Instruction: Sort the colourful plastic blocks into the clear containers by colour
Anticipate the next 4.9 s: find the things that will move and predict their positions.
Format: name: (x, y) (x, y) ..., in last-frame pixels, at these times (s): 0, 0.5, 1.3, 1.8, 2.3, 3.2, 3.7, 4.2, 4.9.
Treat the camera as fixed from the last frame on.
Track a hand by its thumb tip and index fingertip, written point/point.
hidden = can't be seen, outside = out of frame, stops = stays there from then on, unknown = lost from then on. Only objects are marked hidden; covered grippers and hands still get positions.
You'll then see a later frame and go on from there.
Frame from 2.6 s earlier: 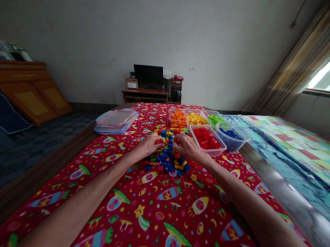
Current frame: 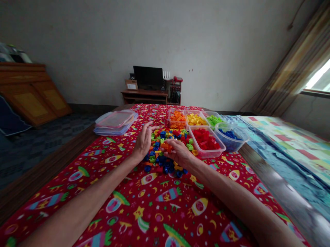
handful of orange blocks: (166, 147) (168, 143) (184, 127) (185, 126) (186, 121) (174, 116) stops
left hand: (150, 128)/(154, 123) (150, 136)/(154, 133) (150, 138)/(154, 133) (150, 138)/(155, 134) (150, 138)/(155, 135) (150, 140)/(156, 137) stops
right hand: (164, 139)/(166, 142) (165, 139)/(167, 140) (184, 121)/(186, 124) (183, 122)/(186, 125) (181, 115)/(184, 119) (177, 116)/(174, 114) (174, 105)/(172, 103) (181, 116)/(175, 117) (179, 114)/(173, 115)

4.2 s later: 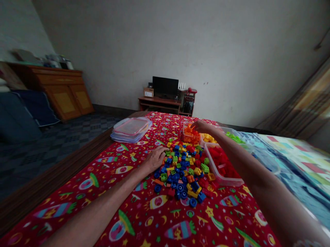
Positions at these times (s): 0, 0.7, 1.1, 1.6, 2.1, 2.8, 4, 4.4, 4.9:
left hand: (164, 152)/(170, 151) (164, 153)/(170, 151) (164, 153)/(170, 151) (162, 152)/(170, 150) (164, 153)/(168, 147) (162, 163)/(169, 157) (169, 158)/(173, 158) (171, 152)/(172, 154) (168, 146)/(167, 146)
right hand: (197, 130)/(191, 131) (195, 128)/(188, 128) (192, 129)/(186, 127) (188, 138)/(183, 140) (187, 155)/(182, 158) (182, 161)/(180, 155) (183, 160)/(179, 159) (185, 158)/(182, 159) (182, 155)/(183, 157)

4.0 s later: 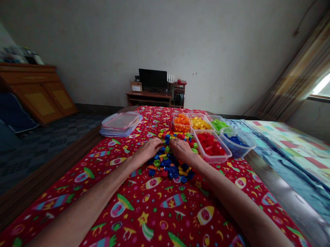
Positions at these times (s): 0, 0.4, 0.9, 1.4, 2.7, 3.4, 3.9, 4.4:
small bunch of orange blocks: hidden hidden (157, 135) hidden (172, 143) (182, 134) (182, 118) hidden
left hand: (160, 147)/(164, 146) (161, 141)/(162, 142) (158, 135)/(157, 135) (157, 142)/(161, 142) (173, 146)/(177, 134) (156, 141)/(159, 140) (149, 152)/(151, 144) (153, 155)/(161, 148)
right hand: (173, 147)/(170, 147) (174, 145)/(172, 146) (171, 141)/(172, 143) (175, 142)/(170, 142) (174, 136)/(167, 141) (178, 133)/(183, 137) unknown

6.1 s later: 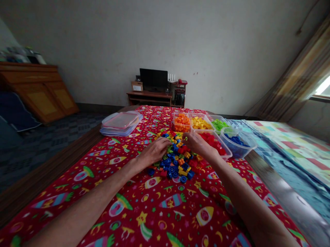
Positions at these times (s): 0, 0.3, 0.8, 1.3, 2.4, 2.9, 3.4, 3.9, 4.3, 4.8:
red plastic block: (182, 150) (184, 144) (187, 135) (210, 138) hidden hidden hidden hidden hidden hidden
left hand: (167, 147)/(173, 146) (164, 144)/(168, 141) (163, 145)/(168, 142) (162, 145)/(168, 142) (159, 146)/(168, 142) (190, 178)/(197, 171) (168, 150)/(171, 147) (160, 143)/(164, 137) (170, 152)/(173, 151) (170, 143)/(170, 142)
right hand: (183, 142)/(183, 143) (178, 151)/(178, 148) (184, 128)/(184, 136) (207, 125)/(207, 126) (170, 150)/(166, 143) (188, 136)/(185, 139) (186, 145)/(182, 146) (182, 153)/(174, 151) (179, 140)/(178, 140) (173, 138)/(177, 141)

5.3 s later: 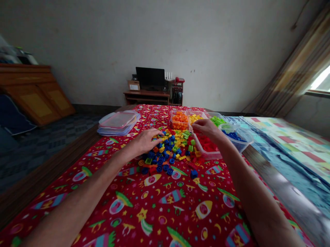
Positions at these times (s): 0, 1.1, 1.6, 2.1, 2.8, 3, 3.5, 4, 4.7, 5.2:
small bunch of yellow blocks: hidden hidden hidden hidden (154, 138) (155, 138) (157, 137) (168, 143) (199, 119) hidden
left hand: (162, 139)/(164, 136) (157, 147)/(160, 144) (157, 145)/(164, 140) (165, 152)/(167, 150) (158, 140)/(162, 136) (159, 143)/(167, 140) (158, 138)/(164, 132) (174, 146)/(173, 126) (153, 137)/(157, 133) (150, 135)/(151, 132)
right hand: (191, 126)/(193, 132) (177, 150)/(169, 148) (177, 146)/(168, 142) (180, 149)/(172, 147) (176, 154)/(174, 155) (173, 156)/(173, 156) (174, 136)/(173, 140) unknown

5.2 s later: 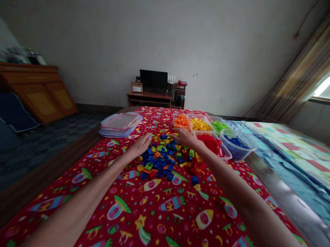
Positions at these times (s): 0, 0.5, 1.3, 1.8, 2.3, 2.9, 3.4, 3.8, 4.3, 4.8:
handful of yellow blocks: hidden hidden hidden hidden hidden hidden (169, 145) (171, 148) (195, 120) (199, 122)
left hand: (151, 138)/(152, 135) (162, 147)/(166, 143) (167, 157)/(170, 149) (157, 143)/(163, 142) (159, 147)/(161, 145) (159, 148)/(158, 150) (168, 139)/(167, 140) (171, 144)/(173, 134) (148, 135)/(153, 134) (148, 138)/(153, 136)
right hand: (171, 135)/(170, 133) (178, 149)/(169, 149) (176, 153)/(169, 150) (182, 143)/(178, 141) (182, 140)/(178, 139) (179, 141)/(175, 135) unknown

